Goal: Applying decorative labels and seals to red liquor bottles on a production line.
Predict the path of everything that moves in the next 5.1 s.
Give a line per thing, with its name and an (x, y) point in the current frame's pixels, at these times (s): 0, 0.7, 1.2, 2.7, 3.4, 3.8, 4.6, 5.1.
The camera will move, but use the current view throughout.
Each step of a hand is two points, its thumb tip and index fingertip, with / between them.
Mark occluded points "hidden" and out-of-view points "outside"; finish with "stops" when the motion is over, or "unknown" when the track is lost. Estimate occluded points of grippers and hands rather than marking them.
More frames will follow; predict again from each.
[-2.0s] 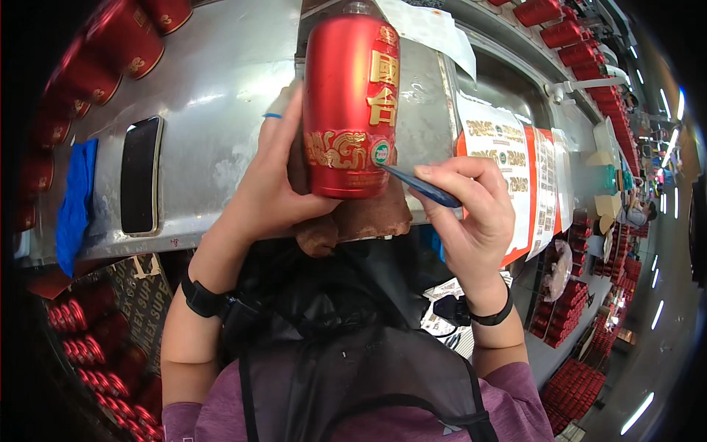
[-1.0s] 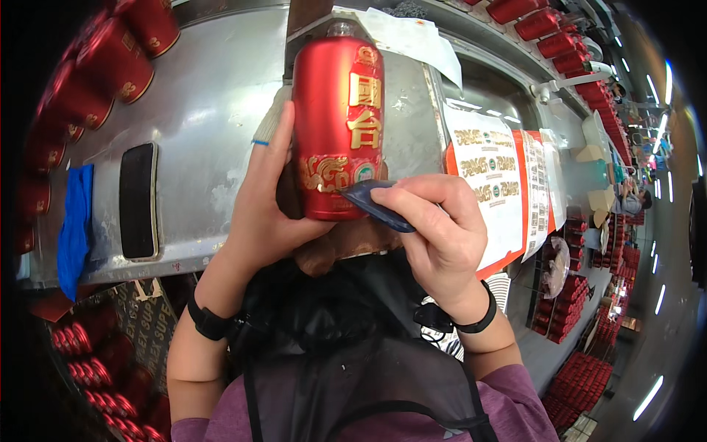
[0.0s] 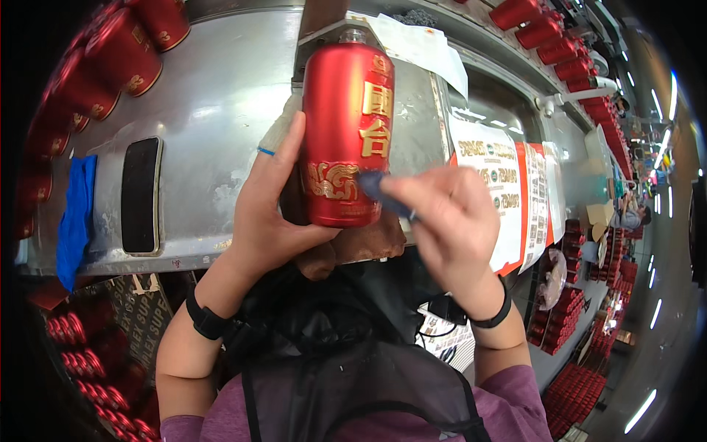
red liquor bottle with gold characters: (347, 133) (353, 128) (359, 132) (352, 131) (350, 134) (347, 133) (329, 127) (310, 121)
dark blue scraper: (383, 193) (355, 217) (378, 177) (361, 220) (434, 181) (451, 142) (384, 171) (419, 104)
left hand: (333, 217)/(301, 113) (352, 217)/(304, 109) (343, 215)/(318, 132) (342, 224)/(304, 114) (333, 223)/(302, 118) (329, 217)/(310, 117) (321, 209)/(320, 150) (300, 203)/(290, 144)
right hand: (416, 208)/(392, 179) (401, 211)/(378, 186) (394, 214)/(364, 182) (398, 248)/(368, 234) (416, 175)/(415, 151) (429, 159)/(426, 135) (396, 182)/(396, 159) (410, 121)/(417, 100)

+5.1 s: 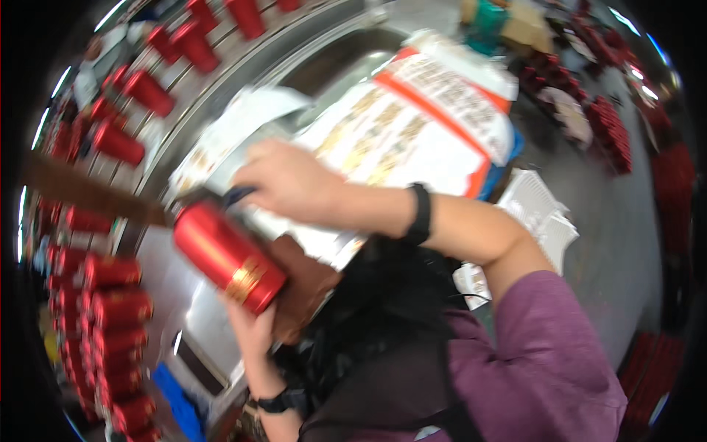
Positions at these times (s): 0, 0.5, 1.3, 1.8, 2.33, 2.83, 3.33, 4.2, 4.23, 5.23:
dark blue scraper: (237, 196) (294, 167) hidden hidden hidden hidden hidden (345, 324) (345, 322) (338, 287)
thin gold decal strip: hidden hidden hidden hidden hidden (506, 78) (476, 111) (282, 322) (283, 320) (277, 289)
left hand: (272, 298)/(238, 269) (248, 309)/(199, 281) (259, 304)/(198, 282) (266, 301)/(203, 284) (262, 302)/(208, 283) (266, 301)/(209, 285) (307, 339)/(249, 292) (273, 333)/(260, 330) (274, 332)/(262, 328) (268, 304)/(266, 307)
right hand: (243, 213)/(235, 194) (295, 185)/(291, 165) (502, 82)/(503, 85) (517, 82)/(519, 86) (507, 81)/(512, 86) (517, 81)/(522, 83) (394, 191)/(381, 181) (304, 320)/(302, 320) (302, 316)/(300, 315) (287, 279)/(299, 272)

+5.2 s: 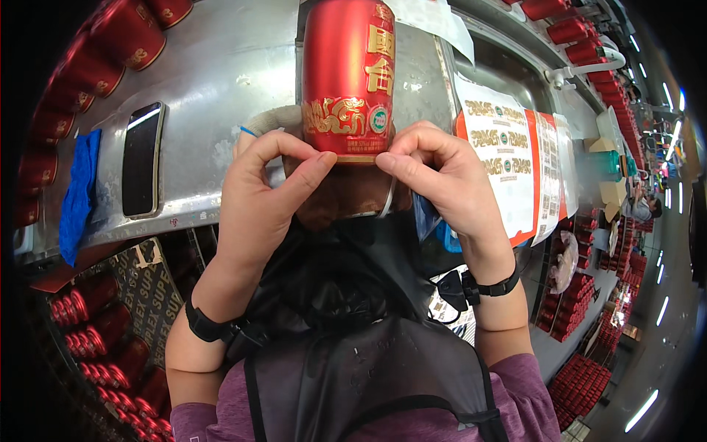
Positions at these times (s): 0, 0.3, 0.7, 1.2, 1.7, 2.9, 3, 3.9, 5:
dark blue scraper: (424, 215) (423, 216) (421, 214) (424, 209) (433, 193) (428, 200) (428, 198) (422, 201) (421, 207)
thin gold decal strip: (356, 158) (355, 159) (355, 158) (365, 156) (383, 155) (382, 156) (380, 157) (358, 165) (353, 160)
left hand: (327, 162)/(316, 162) (327, 162)/(314, 161) (325, 161)/(310, 160) (323, 165)/(298, 116) (342, 165)/(306, 106) (346, 172)/(314, 106) (345, 177)/(323, 119) (306, 209)/(321, 178) (345, 162)/(361, 95)
right hand: (383, 161)/(392, 166) (381, 159)/(389, 164) (380, 159)/(390, 164) (387, 156)/(400, 164) (400, 154)/(405, 156) (393, 154)/(400, 156) (392, 154)/(399, 156) (383, 159)/(396, 165) (376, 167)/(389, 168)

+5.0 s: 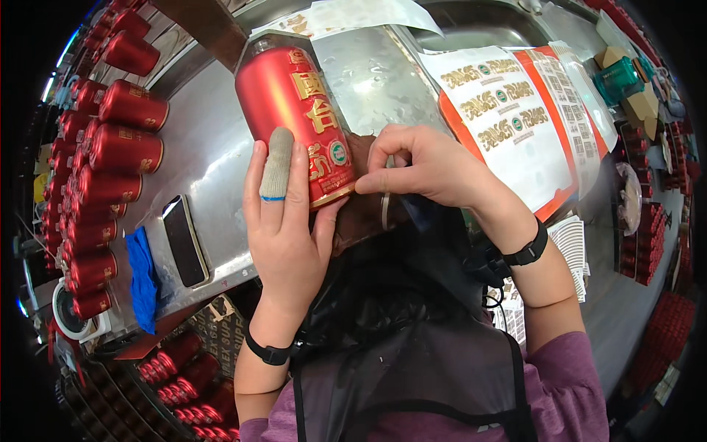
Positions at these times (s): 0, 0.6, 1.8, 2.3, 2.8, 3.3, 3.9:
left hand: (333, 196)/(306, 140) (322, 204)/(271, 157) (319, 244)/(317, 215) (322, 244)/(324, 215) (325, 243)/(331, 215) (330, 194)/(298, 135) (321, 206)/(268, 161)

